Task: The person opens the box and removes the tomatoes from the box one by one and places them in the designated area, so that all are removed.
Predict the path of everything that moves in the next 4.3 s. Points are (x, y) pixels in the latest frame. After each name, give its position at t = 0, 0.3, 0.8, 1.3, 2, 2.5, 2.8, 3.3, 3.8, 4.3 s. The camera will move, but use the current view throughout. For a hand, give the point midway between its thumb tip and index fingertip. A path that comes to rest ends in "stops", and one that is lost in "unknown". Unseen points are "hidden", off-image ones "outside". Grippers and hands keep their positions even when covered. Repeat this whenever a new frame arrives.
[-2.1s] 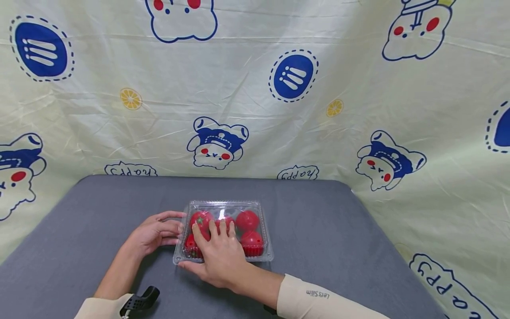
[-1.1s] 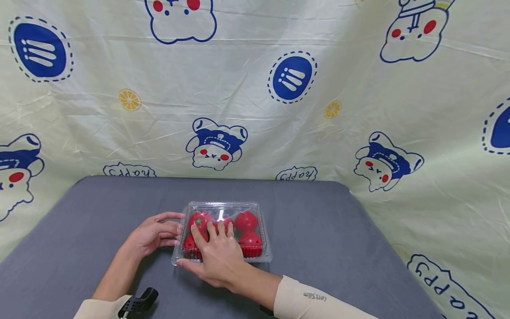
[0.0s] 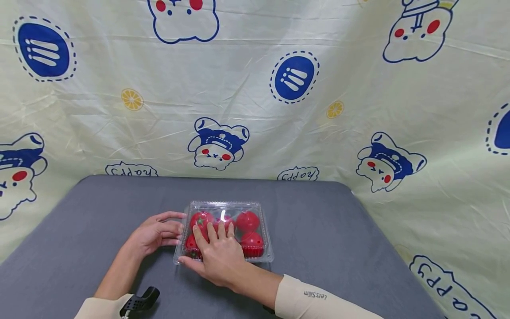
clear plastic clamshell box: (224, 233) (224, 233) (224, 232) (224, 233) (224, 232) (224, 231) (224, 229) (225, 228) (224, 225) (225, 221)
right hand: (198, 242) (198, 242) (198, 241) (199, 240) (199, 240) (201, 239) (203, 233) (213, 223) (229, 202) (255, 183)

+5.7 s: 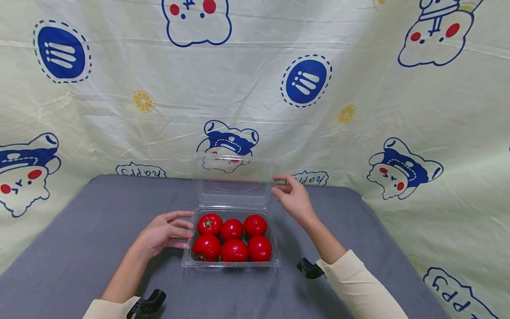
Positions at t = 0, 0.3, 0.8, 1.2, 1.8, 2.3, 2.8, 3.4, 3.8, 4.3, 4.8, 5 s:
right hand: (281, 183) (280, 187) (281, 189) (280, 191) (279, 191) (279, 192) (279, 193) stops

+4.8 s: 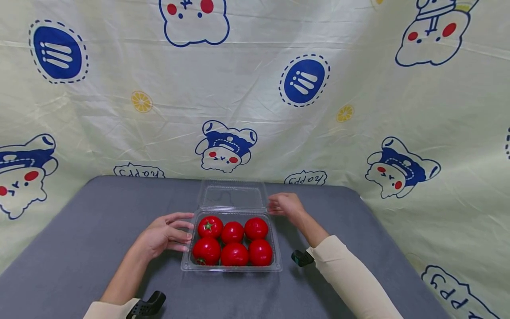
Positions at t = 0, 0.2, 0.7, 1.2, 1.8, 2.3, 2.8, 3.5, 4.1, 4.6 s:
right hand: (278, 198) (279, 196) (274, 192) (257, 195) (237, 207) (225, 214) (218, 218) (218, 221) (218, 225) (218, 227)

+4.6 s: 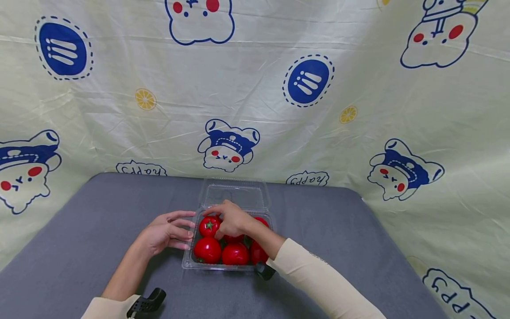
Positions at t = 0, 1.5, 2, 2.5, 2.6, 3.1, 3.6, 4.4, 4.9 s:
red tomato with green stem: (210, 227) (210, 227) (211, 223) (211, 221) (212, 220) (219, 211) (228, 203) (248, 197) (265, 196)
right hand: (219, 226) (221, 226) (220, 221) (220, 218) (221, 218) (227, 210) (236, 202) (255, 196) (273, 194)

